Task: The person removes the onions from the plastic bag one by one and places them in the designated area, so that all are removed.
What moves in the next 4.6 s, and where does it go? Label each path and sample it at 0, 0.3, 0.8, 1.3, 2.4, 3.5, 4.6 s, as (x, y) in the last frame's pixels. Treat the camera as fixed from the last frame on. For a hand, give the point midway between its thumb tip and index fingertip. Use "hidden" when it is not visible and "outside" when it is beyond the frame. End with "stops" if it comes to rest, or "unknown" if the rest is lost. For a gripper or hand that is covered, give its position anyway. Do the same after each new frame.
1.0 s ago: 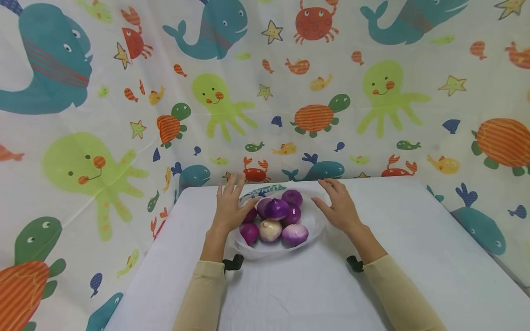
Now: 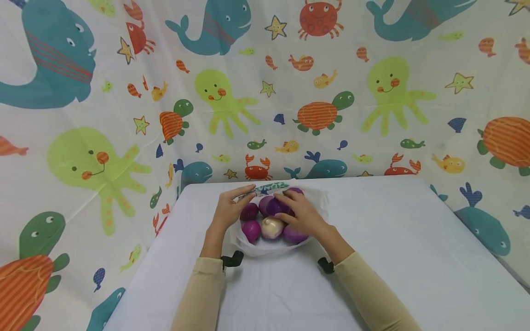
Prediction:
dark purple onion: (278, 208) (278, 208) (280, 205) (306, 187) (380, 183) (413, 195) (421, 201)
right hand: (271, 206) (270, 210) (272, 209) (301, 190) (375, 181) (410, 192) (420, 198)

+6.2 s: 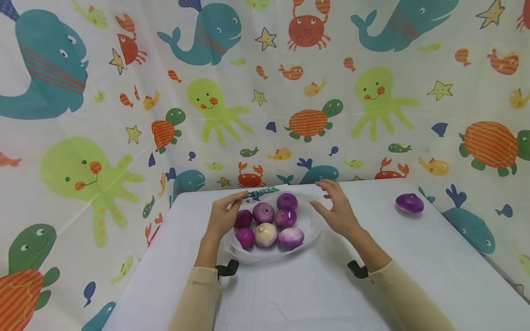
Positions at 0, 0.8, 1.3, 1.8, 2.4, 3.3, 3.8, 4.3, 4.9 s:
pale purple and white onion: (291, 237) (291, 237) (289, 238) (291, 234) (301, 209) (341, 177) (363, 187) (372, 193) (375, 198)
right hand: (310, 193) (282, 225) (278, 240) (279, 235) (291, 212) (335, 174) (358, 185) (369, 191) (369, 197)

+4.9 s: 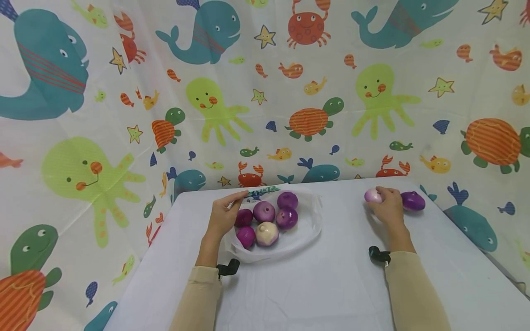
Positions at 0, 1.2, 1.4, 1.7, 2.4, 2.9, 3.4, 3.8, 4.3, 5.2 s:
right hand: (370, 195) (377, 195) (378, 195) (378, 195) (378, 191) (356, 183) (336, 180) (321, 182) (304, 189) (284, 206)

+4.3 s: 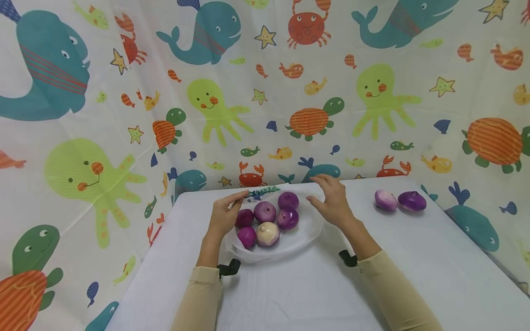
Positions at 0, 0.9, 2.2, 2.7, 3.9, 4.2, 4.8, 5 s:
medium purple onion: (287, 218) (287, 218) (288, 219) (292, 219) (290, 207) (295, 201) (306, 189) (310, 187)
right hand: (305, 189) (285, 206) (281, 223) (284, 224) (283, 210) (287, 202) (299, 191) (302, 189)

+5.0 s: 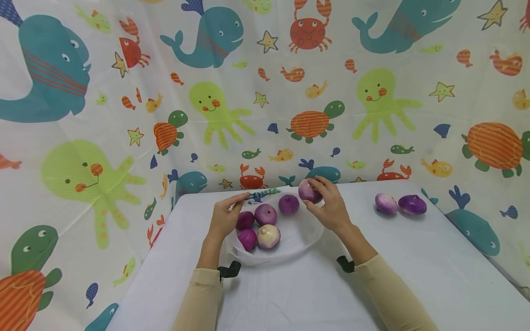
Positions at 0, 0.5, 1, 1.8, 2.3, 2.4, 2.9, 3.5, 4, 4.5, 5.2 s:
medium purple onion: (311, 190) (316, 189) (324, 187) (333, 188) (337, 189) (338, 189) (342, 190) (347, 194) (352, 196) (356, 199) (357, 202)
right hand: (302, 192) (309, 188) (316, 186) (326, 186) (330, 188) (331, 188) (335, 188) (341, 191) (346, 194) (350, 197) (352, 200)

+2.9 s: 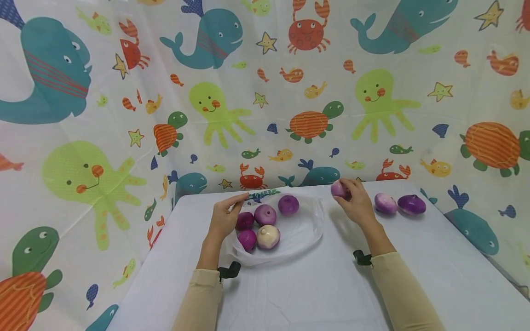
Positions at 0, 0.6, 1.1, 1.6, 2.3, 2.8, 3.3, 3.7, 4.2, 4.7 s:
medium purple onion: (341, 190) (347, 194) (351, 196) (355, 199) (357, 201) (358, 201) stops
right hand: (335, 188) (340, 191) (345, 194) (350, 197) (351, 200) (354, 200) (355, 200) (354, 199) (349, 193) (340, 186)

